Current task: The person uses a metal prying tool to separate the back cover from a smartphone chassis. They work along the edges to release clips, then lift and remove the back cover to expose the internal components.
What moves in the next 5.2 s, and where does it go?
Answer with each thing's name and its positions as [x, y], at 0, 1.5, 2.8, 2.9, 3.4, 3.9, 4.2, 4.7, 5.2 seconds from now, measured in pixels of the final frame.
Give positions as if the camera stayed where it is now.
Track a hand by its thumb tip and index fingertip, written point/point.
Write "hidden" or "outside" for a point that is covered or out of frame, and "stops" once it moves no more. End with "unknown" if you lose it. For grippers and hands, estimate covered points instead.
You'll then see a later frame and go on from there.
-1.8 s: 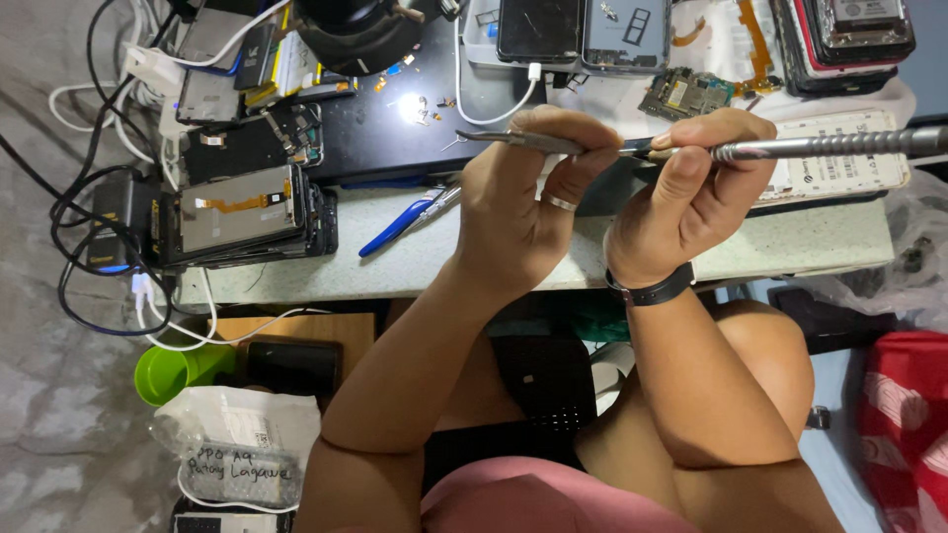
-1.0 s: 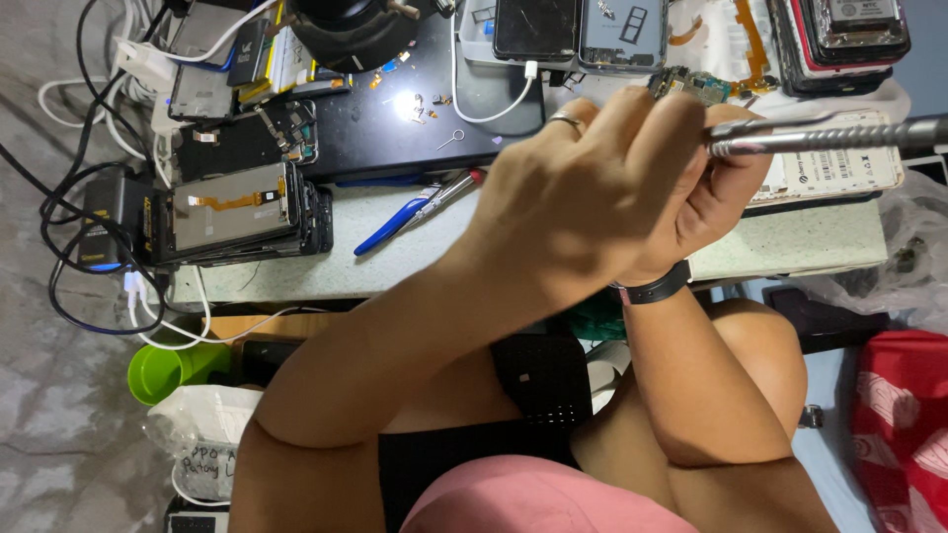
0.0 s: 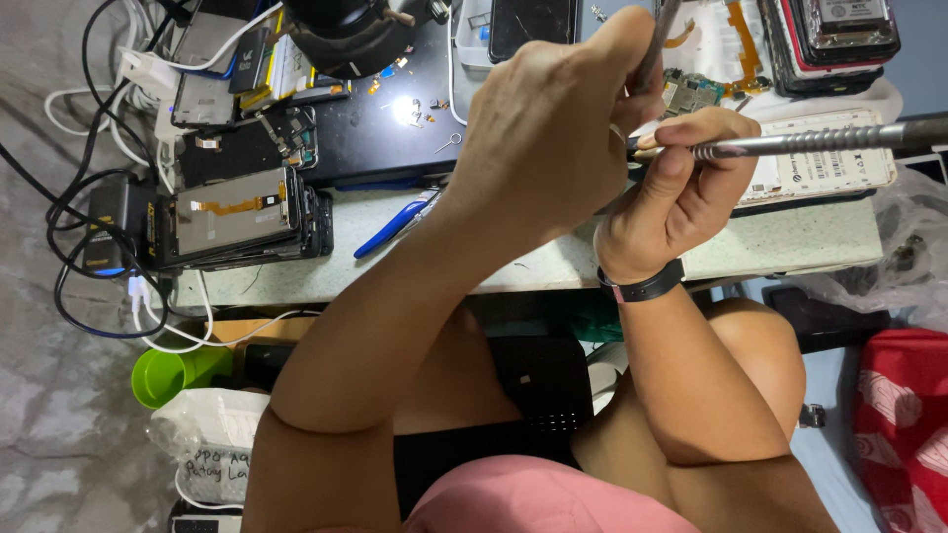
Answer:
blue-gray smartphone: [634, 166] hidden [599, 175] [594, 178] [595, 172] [602, 174] [602, 177] [602, 181] hidden
flat metal prying tool: [655, 41] [680, 58] [624, 48] [620, 48] [597, 93] [628, 109] [709, 113] [635, 54] [686, 189]
silver ribbed-handle craft knife: [807, 142] [803, 153] [781, 110] [779, 109] [768, 104] [777, 102] [785, 94] [768, 106] [782, 101]
left hand: [614, 105]/[628, 85] [651, 112]/[651, 92] [622, 86]/[616, 59] [618, 87]/[610, 67] [594, 136]/[585, 118] [595, 150]/[616, 115] [628, 157]/[663, 99] [625, 95]/[623, 55] [635, 183]/[644, 145]
right hand: [678, 152]/[677, 137] [683, 168]/[682, 148] [653, 134]/[655, 118] [651, 134]/[650, 122] [652, 131]/[650, 118] [652, 133]/[657, 118] [650, 124]/[662, 115] [653, 132]/[654, 117] [653, 125]/[651, 121]

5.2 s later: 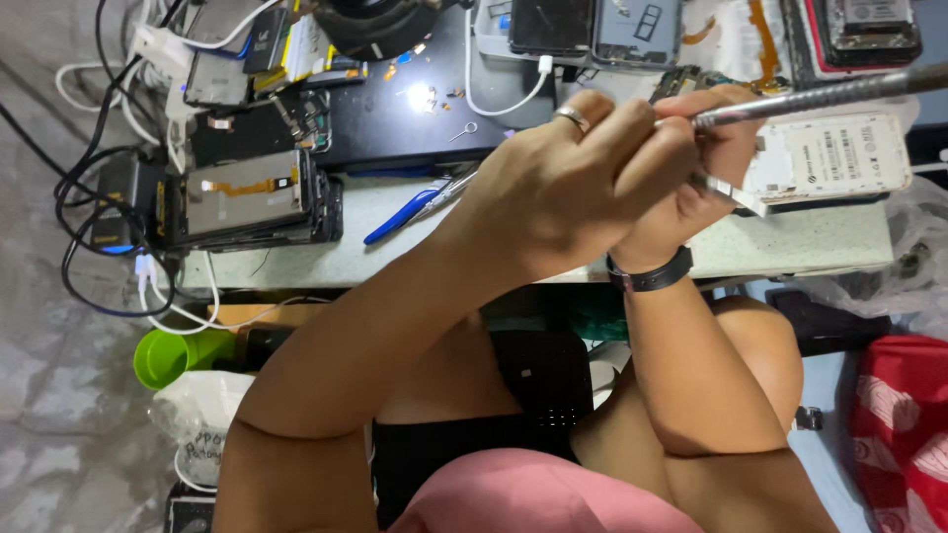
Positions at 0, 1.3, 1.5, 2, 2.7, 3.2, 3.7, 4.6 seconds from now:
blue-gray smartphone: hidden [613, 163] [613, 160] [610, 158] [600, 158] [591, 153] [586, 154] [684, 140]
flat metal prying tool: [711, 184] [625, 88] [625, 43] [542, 86] [583, 45] [489, 87] [488, 105] [660, 47]
silver ribbed-handle craft knife: [812, 99] [813, 103] [807, 109] [804, 107] [802, 106] [771, 69] [763, 69] [867, 91]
left hand: [659, 176]/[670, 136] [588, 137]/[604, 106] [588, 110]/[600, 71] [569, 103]/[567, 89] [593, 77]/[581, 63] [545, 119]/[545, 106] [542, 120]/[545, 101] [677, 90]/[673, 73]
right hand: [677, 119]/[674, 115] [677, 124]/[674, 110] [673, 127]/[670, 111] [673, 125]/[670, 112] [670, 124]/[667, 113] [651, 104]/[646, 98] [647, 108]/[645, 106] [808, 110]/[782, 107]

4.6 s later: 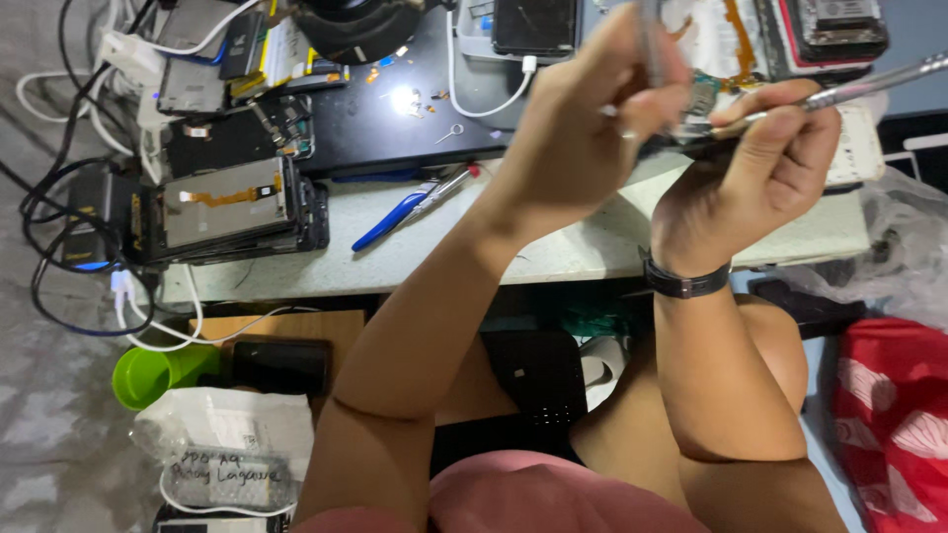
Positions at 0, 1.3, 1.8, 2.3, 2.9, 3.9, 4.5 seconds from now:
blue-gray smartphone: [674, 142] [552, 185] [531, 175] [529, 182] [529, 170] [532, 167] [530, 161]
flat metal prying tool: [652, 52] [727, 88] [698, 98] [686, 83] [685, 80] [686, 81] [666, 85]
silver ribbed-handle craft knife: [844, 92] [814, 129] [801, 134] [795, 133] [793, 126] [790, 140] [783, 142]
left hand: [669, 94]/[664, 78] [710, 140]/[692, 125] [688, 147]/[668, 126] [682, 139]/[675, 125] [679, 127]/[668, 119] [691, 113]/[678, 99] [678, 121]/[666, 106]
right hand: [790, 111]/[764, 108] [728, 152]/[720, 154] [718, 146]/[711, 143] [710, 156]/[702, 157] [708, 151]/[703, 148] stops

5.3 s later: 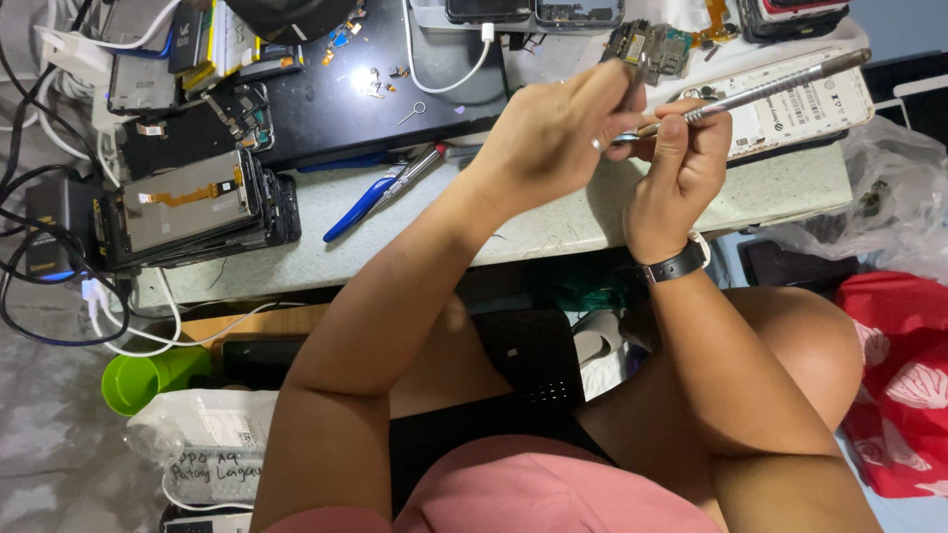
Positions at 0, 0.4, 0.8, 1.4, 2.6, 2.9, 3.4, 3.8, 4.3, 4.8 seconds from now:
flat metal prying tool: [631, 77] [629, 55] [633, 59] [640, 53] [631, 50] [630, 53] [632, 70] [582, 107] [569, 79] [590, 117]
silver ribbed-handle craft knife: [755, 93] [761, 89] [754, 87] [752, 89] [758, 84] [749, 76] [742, 60] [720, 68] [729, 67] [737, 68]
left hand: [627, 126]/[618, 102] [630, 102]/[620, 78] [635, 103]/[617, 83] [631, 109]/[619, 88] [634, 93]/[622, 72] [634, 96]/[621, 73] [634, 110]/[619, 81] [605, 119]/[598, 108] [606, 106]/[594, 93] [595, 129]/[601, 118]
right hand: [676, 121]/[670, 114] [686, 114]/[669, 108] [696, 105]/[676, 104] [699, 107]/[673, 110] [677, 107]/[668, 101] [672, 101]/[659, 94] [664, 105]/[656, 99] stops

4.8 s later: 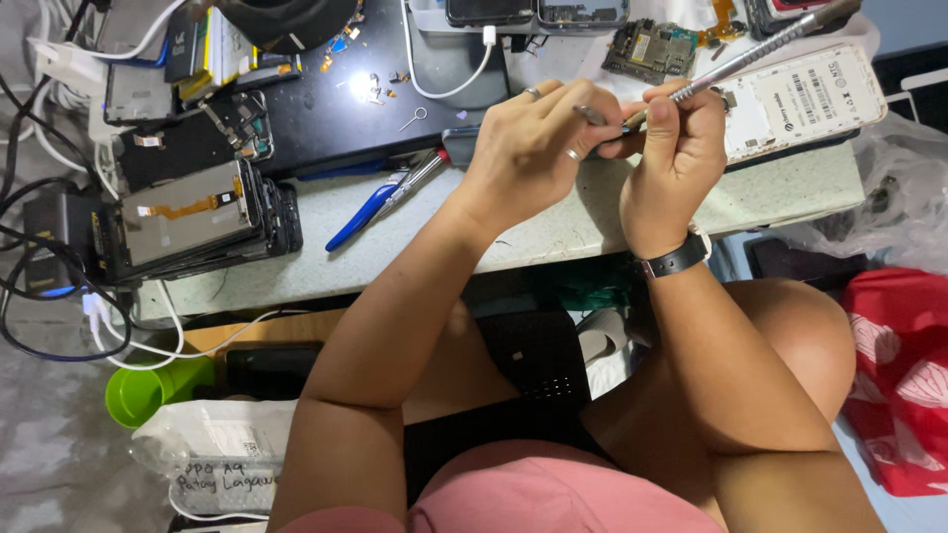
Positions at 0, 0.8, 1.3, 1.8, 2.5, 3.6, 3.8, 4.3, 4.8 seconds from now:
blue-gray smartphone: [465, 147] [471, 136] [464, 135] [464, 136] [463, 139] [465, 138] [463, 141] [465, 141] [531, 136]
flat metal prying tool: [591, 116] [627, 26] [624, 19] [576, 42] [587, 72] [591, 77] [606, 99] [647, 39] [621, 35]
left hand: [596, 128]/[601, 117] [629, 95]/[616, 76] [626, 76]/[606, 58] [604, 83]/[588, 69] [614, 106]/[601, 95] [619, 104]/[605, 92] [603, 123]/[606, 110] [631, 106]/[618, 71] [624, 74]/[610, 62]

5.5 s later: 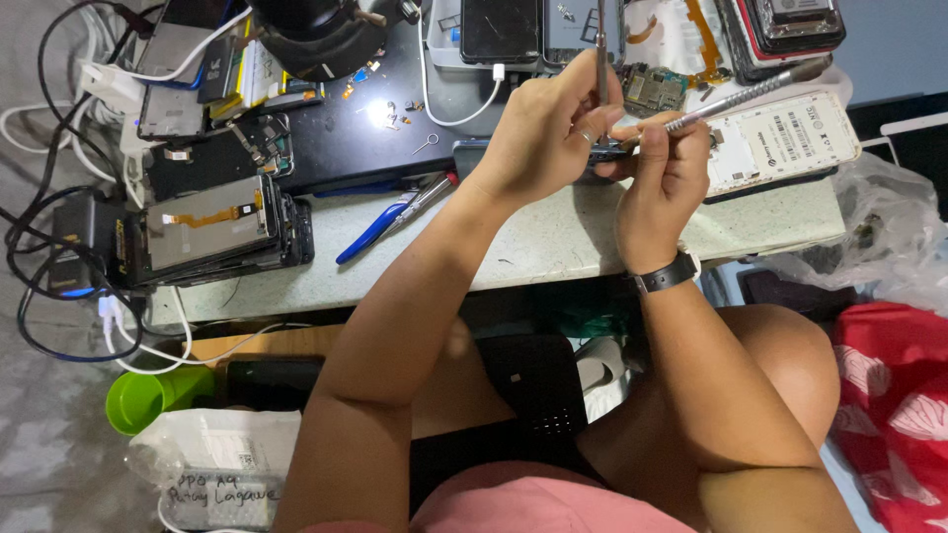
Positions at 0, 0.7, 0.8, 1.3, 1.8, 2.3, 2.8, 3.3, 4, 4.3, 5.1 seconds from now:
blue-gray smartphone: [474, 155] [477, 157] [477, 157] [478, 159] [479, 158] [482, 155] [480, 149] [482, 147] [472, 152] [536, 156] [541, 158]
flat metal prying tool: [601, 67] [615, 97] [617, 92] [613, 72] [613, 65] [610, 74] [605, 76] [589, 81] [576, 126] [551, 100] [562, 110]
silver ribbed-handle craft knife: [729, 102] [730, 102] [729, 102] [735, 106] [716, 81] [714, 106] [719, 107] [703, 140] [701, 141] [713, 135] [725, 133]
left hand: [616, 109]/[606, 93] [598, 137]/[609, 107] [605, 134]/[608, 110] [618, 107]/[607, 89] [612, 124]/[600, 108] [616, 126]/[604, 111] [611, 120]/[597, 111] [609, 111]/[599, 103] [596, 135]/[584, 132] [583, 122]/[574, 113] [593, 132]/[584, 121]
right hand: [658, 124]/[647, 127] [660, 126]/[649, 130] [662, 126]/[650, 130] [659, 127]/[652, 128] [648, 122]/[644, 124] [653, 126]/[645, 131] [636, 129]/[642, 128] [634, 136]/[641, 130] [625, 139]/[631, 142] [633, 134]/[635, 140] [644, 134]/[643, 137]

